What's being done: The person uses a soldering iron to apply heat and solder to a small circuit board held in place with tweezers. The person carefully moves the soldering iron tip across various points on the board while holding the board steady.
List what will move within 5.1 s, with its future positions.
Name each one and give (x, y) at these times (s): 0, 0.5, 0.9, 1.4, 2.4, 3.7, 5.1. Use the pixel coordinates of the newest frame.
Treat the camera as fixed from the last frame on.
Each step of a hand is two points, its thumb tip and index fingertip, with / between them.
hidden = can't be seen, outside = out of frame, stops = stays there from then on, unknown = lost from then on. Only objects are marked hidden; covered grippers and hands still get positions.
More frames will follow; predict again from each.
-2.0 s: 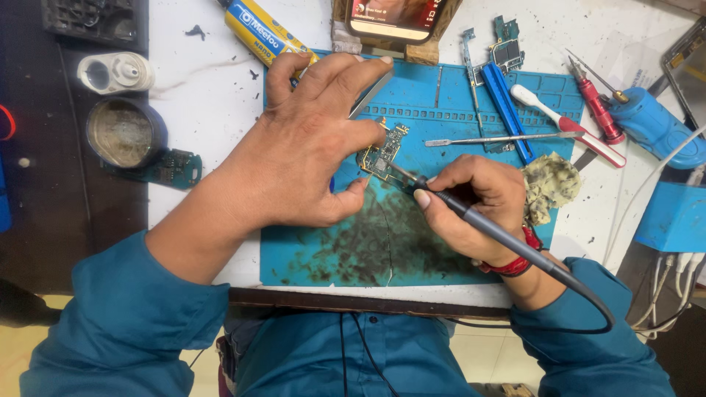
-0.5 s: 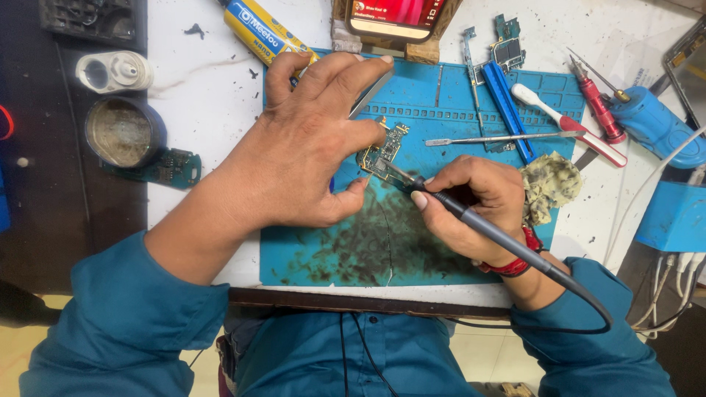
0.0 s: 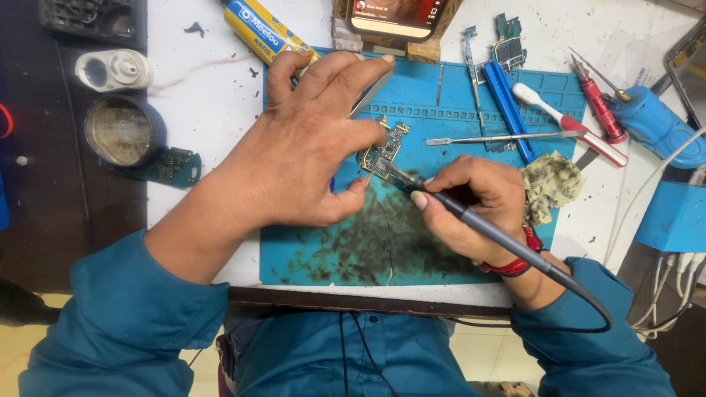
grey soldering iron: (474, 219) (471, 224) (474, 218) (471, 223) (471, 222) (468, 224) (539, 186)
left hand: (361, 188)/(365, 151) (359, 188)/(367, 150) (360, 189)/(364, 152) (360, 189)/(366, 150) (360, 189)/(366, 150) (360, 191)/(367, 150) (370, 192)/(381, 130)
right hand: (421, 195)/(437, 188) (418, 201)/(430, 193) (420, 193)/(436, 186) (418, 200)/(431, 193) (419, 199)/(434, 192) (414, 202)/(428, 193) (520, 144)/(515, 105)

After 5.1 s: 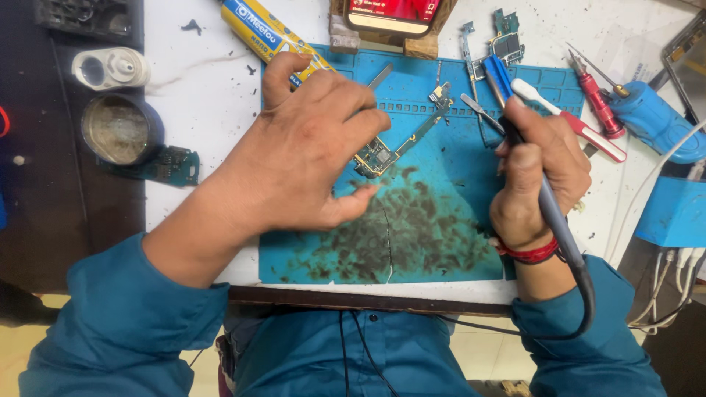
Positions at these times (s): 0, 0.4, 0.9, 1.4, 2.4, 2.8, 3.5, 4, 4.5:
grey soldering iron: (541, 185) (494, 203) (478, 211) stops
left hand: (371, 193)/(382, 130) (365, 182)/(355, 135) (363, 185)/(358, 145) stops
right hand: (520, 144)/(516, 104) (452, 173)/(468, 164) (426, 190)/(439, 177) stops

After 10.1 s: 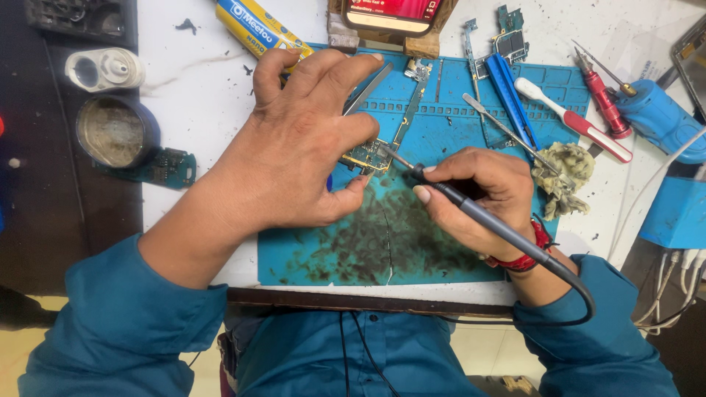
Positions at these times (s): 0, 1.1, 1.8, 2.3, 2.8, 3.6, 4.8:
grey soldering iron: (473, 210) (471, 212) (470, 212) (476, 216) (478, 210) (472, 212) (504, 203)
left hand: (361, 188)/(356, 144) (359, 188)/(359, 144) (354, 186)/(363, 148) (355, 186)/(362, 148) (356, 185)/(362, 148) (355, 187)/(362, 149) (367, 186)/(344, 138)
right hand: (422, 192)/(432, 177) (424, 194)/(432, 180) (424, 194)/(434, 180) (424, 196)/(433, 184) (425, 189)/(436, 177) (423, 191)/(433, 179) (467, 178)/(484, 166)

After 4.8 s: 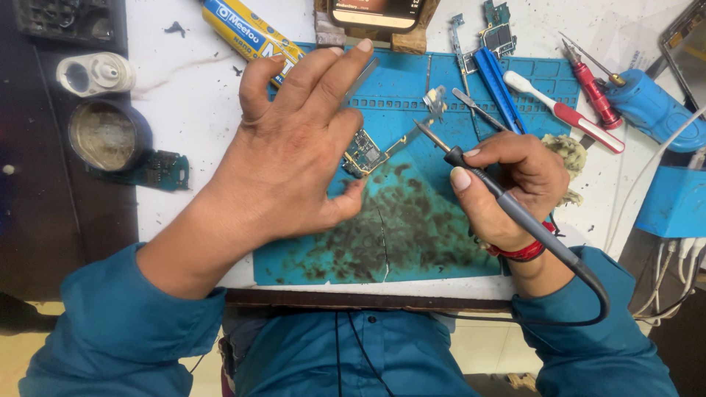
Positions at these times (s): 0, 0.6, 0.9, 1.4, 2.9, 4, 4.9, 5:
grey soldering iron: (501, 196) (477, 184) (450, 194) (481, 200) (463, 212) (471, 218) (456, 234) (455, 232)
small L-shaped circuit board: (364, 153) (364, 155) (360, 151) (363, 139) (367, 142) (366, 155) (364, 174) (363, 173)
left hand: (362, 183)/(337, 134) (360, 178)/(328, 144) (355, 180)/(353, 121) (354, 174)/(363, 107) (353, 179)/(357, 124) (355, 188)/(360, 134) (345, 207)/(360, 148) (345, 207)/(359, 147)
right hand: (463, 172)/(481, 159) (434, 152)/(441, 125) (414, 165)/(419, 142) (442, 172)/(451, 144) (409, 194)/(420, 182) (419, 201)/(431, 189) (407, 219)/(421, 213) (407, 218)/(421, 211)

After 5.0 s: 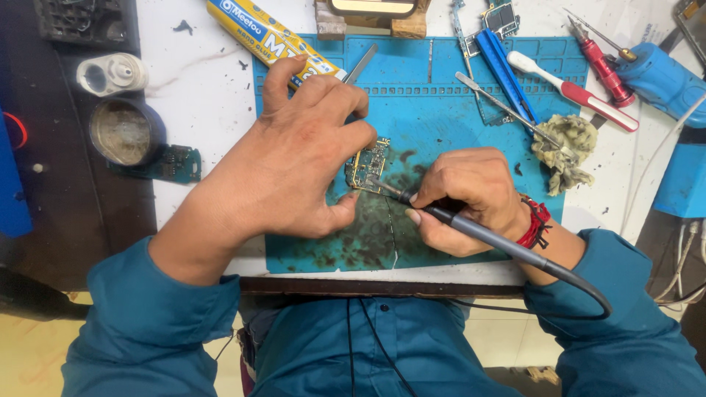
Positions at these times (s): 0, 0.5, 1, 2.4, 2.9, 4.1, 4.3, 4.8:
grey soldering iron: (463, 224) (463, 223) (464, 222) (500, 188) (448, 214) (491, 212) (481, 216) (464, 238)
small L-shaped circuit board: (368, 168) (369, 168) (369, 167) (362, 154) (367, 135) (378, 144) (382, 152) (376, 163)
left hand: (352, 203)/(363, 142) (351, 203)/(363, 142) (351, 203)/(363, 142) (352, 203)/(360, 147) (369, 201)/(363, 188) (385, 206)/(363, 153) (363, 201)/(362, 150) (382, 198)/(368, 135)
right hand: (414, 211)/(428, 204) (414, 211)/(428, 203) (417, 209)/(429, 202) (446, 156)/(459, 151) (417, 192)/(423, 161) (450, 175)/(460, 167) (439, 184)/(449, 175) (422, 204)/(434, 195)

